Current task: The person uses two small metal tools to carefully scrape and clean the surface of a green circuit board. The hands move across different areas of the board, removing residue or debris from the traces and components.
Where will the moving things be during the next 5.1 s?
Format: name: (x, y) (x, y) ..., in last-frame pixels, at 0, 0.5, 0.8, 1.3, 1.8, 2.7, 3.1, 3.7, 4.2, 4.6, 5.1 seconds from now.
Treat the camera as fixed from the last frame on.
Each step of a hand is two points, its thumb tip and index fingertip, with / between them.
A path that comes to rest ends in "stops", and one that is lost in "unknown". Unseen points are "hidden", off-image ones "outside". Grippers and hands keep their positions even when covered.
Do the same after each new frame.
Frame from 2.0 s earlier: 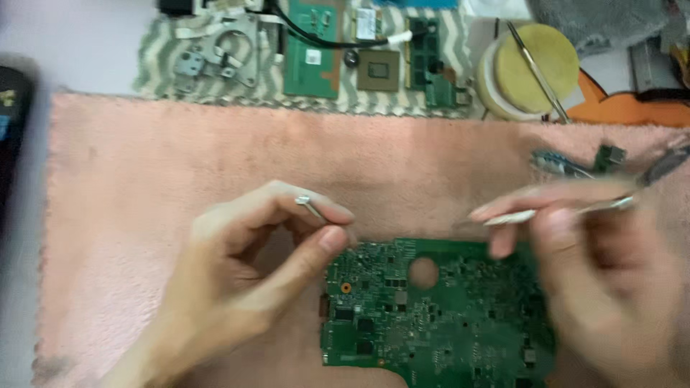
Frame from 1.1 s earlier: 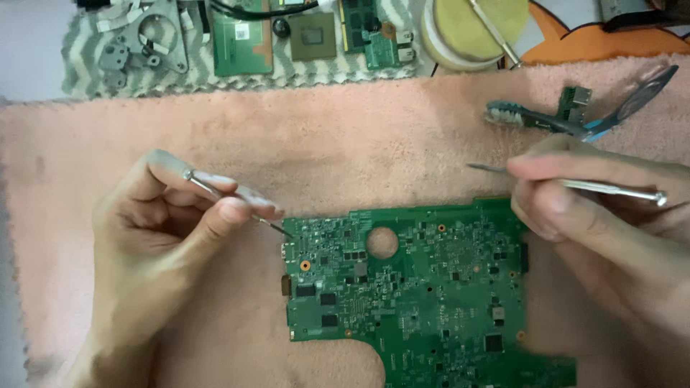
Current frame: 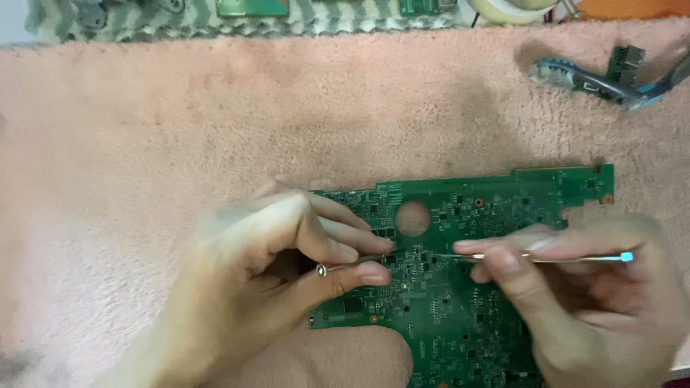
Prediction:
small silver precision screwdriver: (534, 258) (513, 261) (513, 264) (508, 274) (510, 268) (508, 270) (513, 266) (513, 267) (512, 268) (508, 271) (503, 275)
left hand: (380, 283)/(342, 273) (393, 288)/(333, 282) (396, 281)/(329, 279) (401, 273)/(329, 276) (398, 272)/(325, 275) (398, 267)/(327, 276) (398, 268)/(334, 275) (405, 269)/(335, 280) (398, 268)/(341, 275) (385, 277)/(328, 279) (391, 280)/(320, 281)
right hand: (498, 244)/(543, 249) (473, 239)/(510, 252) (463, 245)/(499, 256) (447, 244)/(483, 263) (456, 245)/(490, 258) (451, 240)/(484, 257) (460, 240)/(495, 255) (458, 246)/(491, 257) (457, 243)/(491, 256) (452, 245)/(483, 259) (440, 246)/(479, 267)

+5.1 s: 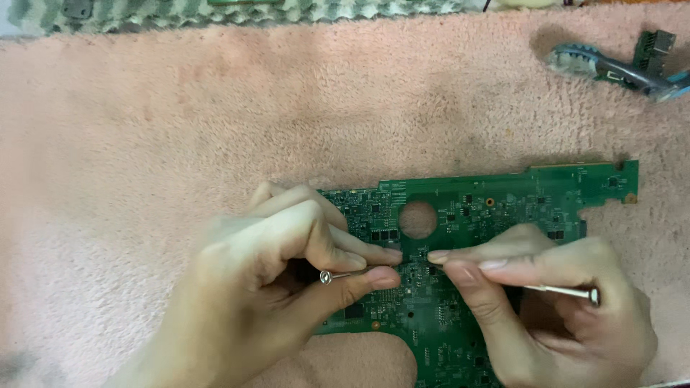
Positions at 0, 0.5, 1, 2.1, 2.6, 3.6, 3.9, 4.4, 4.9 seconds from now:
small silver precision screwdriver: (356, 273) (354, 276) (360, 280) (365, 283) (369, 291) (372, 285) (373, 291) (372, 291) (376, 296)
small silver precision screwdriver: (517, 283) (531, 277) (516, 280) (515, 292) (519, 284) (526, 277) (532, 281) (533, 285) (533, 288)
left hand: (395, 289)/(315, 291) (395, 287)/(321, 297) (401, 290)/(318, 300) (406, 287)/(315, 304) (407, 284)/(329, 315) (406, 280)/(327, 305) (413, 292)/(336, 308) (413, 289)/(332, 309) (417, 297)/(342, 318)
right hand: (448, 250)/(491, 274) (476, 253)/(510, 269) (453, 262)/(490, 272) (454, 269)/(489, 279) (462, 263)/(495, 271) (467, 255)/(506, 268) (474, 262)/(515, 272) stops

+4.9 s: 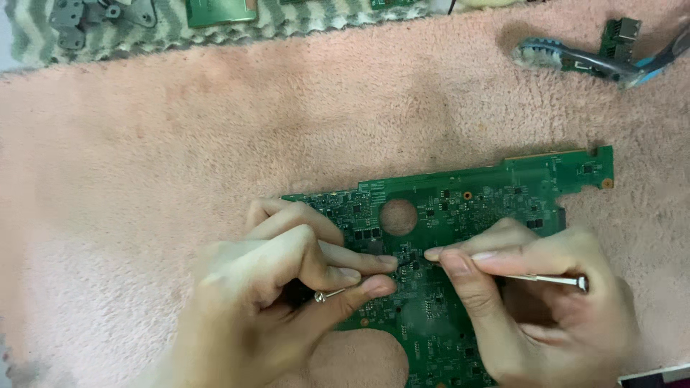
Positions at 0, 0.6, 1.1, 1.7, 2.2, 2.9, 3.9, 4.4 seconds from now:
small silver precision screwdriver: (349, 288) (342, 286) (341, 283) (342, 285) (329, 281) stops
small silver precision screwdriver: (507, 275) (510, 277) (505, 274) (501, 278) (503, 272) (504, 270) (483, 278) (491, 283)
left hand: (389, 287)/(317, 310) (382, 286)/(301, 303) (380, 286)/(293, 299) (384, 285)/(313, 298) (372, 287)/(293, 296) (374, 285)/(297, 299) (369, 287)/(278, 300) (373, 289)/(297, 299)
right hand: (451, 251)/(486, 262) (451, 251)/(484, 264) (449, 248)/(478, 262) (436, 247)/(470, 265) (444, 245)/(473, 261) (441, 246)/(473, 262) (421, 265)/(455, 269) (424, 259)/(462, 270)

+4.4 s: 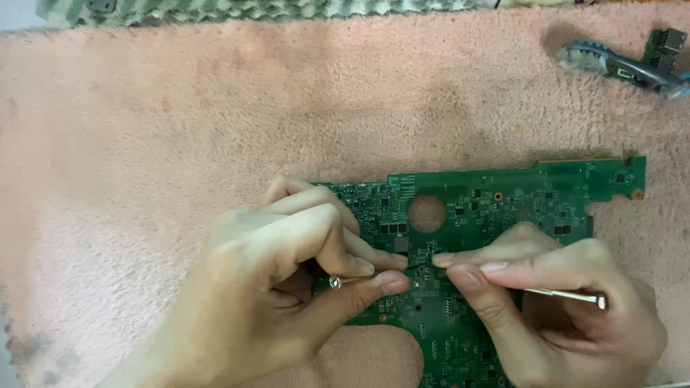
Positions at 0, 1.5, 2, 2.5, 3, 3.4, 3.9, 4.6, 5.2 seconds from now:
small silver precision screwdriver: (364, 277) (365, 280) (364, 282) (366, 296) (368, 305) (370, 308) (370, 309) (376, 306) (377, 308)
small silver precision screwdriver: (521, 289) (518, 293) (517, 296) (518, 306) (517, 306) (515, 307) (515, 302) (524, 303) (520, 305)
left hand: (406, 287)/(331, 292) (409, 290)/(330, 294) (404, 293)/(325, 297) (410, 301)/(334, 311) (409, 307)/(336, 318) (407, 308)/(327, 323) (408, 311)/(331, 322) (418, 310)/(344, 316) (416, 313)/(348, 319)
right hand: (449, 260)/(491, 274) (441, 261)/(474, 275) (440, 260)/(477, 277) (440, 273)/(470, 284) (440, 273)/(474, 290) (439, 274)/(472, 291) (442, 277)/(477, 291) (447, 268)/(483, 287) (441, 269)/(481, 291)

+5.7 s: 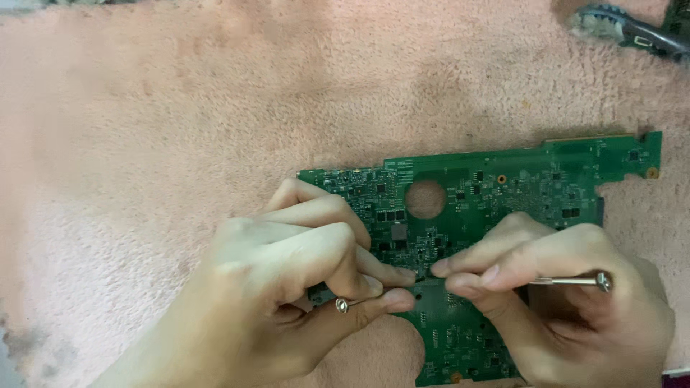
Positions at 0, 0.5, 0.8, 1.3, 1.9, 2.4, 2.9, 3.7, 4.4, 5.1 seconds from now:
small silver precision screwdriver: (370, 296) (363, 294) (363, 293) (365, 293) (363, 293) (363, 291) (367, 288) (367, 284) stops
small silver precision screwdriver: (524, 280) (526, 284) (525, 284) (523, 283) (522, 281) (525, 278) (529, 280) (520, 297) (535, 271) (535, 284)
left hand: (412, 302)/(343, 309) (404, 297)/(331, 305) (405, 297)/(335, 304) (407, 296)/(341, 307) (404, 297)/(341, 305) (404, 297)/(341, 303) (411, 295)/(344, 301) (408, 292)/(345, 300) (408, 288)/(347, 296) (407, 286)/(342, 294)
right hand: (457, 274)/(489, 273) (459, 272)/(494, 276) (454, 273)/(486, 279) (453, 266)/(484, 278) (453, 264)/(485, 277) (457, 262)/(490, 270) (448, 264)/(492, 269) (451, 290)/(479, 294) (454, 260)/(506, 255) (475, 287)/(495, 274)

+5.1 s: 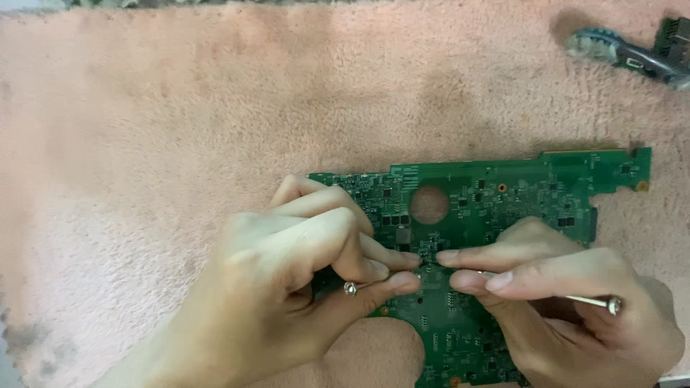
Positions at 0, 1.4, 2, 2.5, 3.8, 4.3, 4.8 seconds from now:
small silver precision screwdriver: (376, 281) (385, 274) (391, 275) (391, 277) (393, 281) (398, 282) (396, 288)
small silver precision screwdriver: (536, 289) (534, 278) (544, 274) (547, 277) (556, 286) (550, 289) (589, 311)
left hand: (415, 288)/(354, 293) (423, 277)/(347, 290) (433, 281)/(355, 293) (431, 275)/(349, 292) (434, 291)/(362, 300) (438, 289)/(361, 298) (438, 302)/(368, 308)
right hand: (478, 291)/(498, 279) (464, 257)/(508, 266) (474, 251)/(521, 263) (470, 249)/(520, 263) (483, 257)/(524, 261) (472, 259)/(514, 272) (503, 282)/(556, 296)

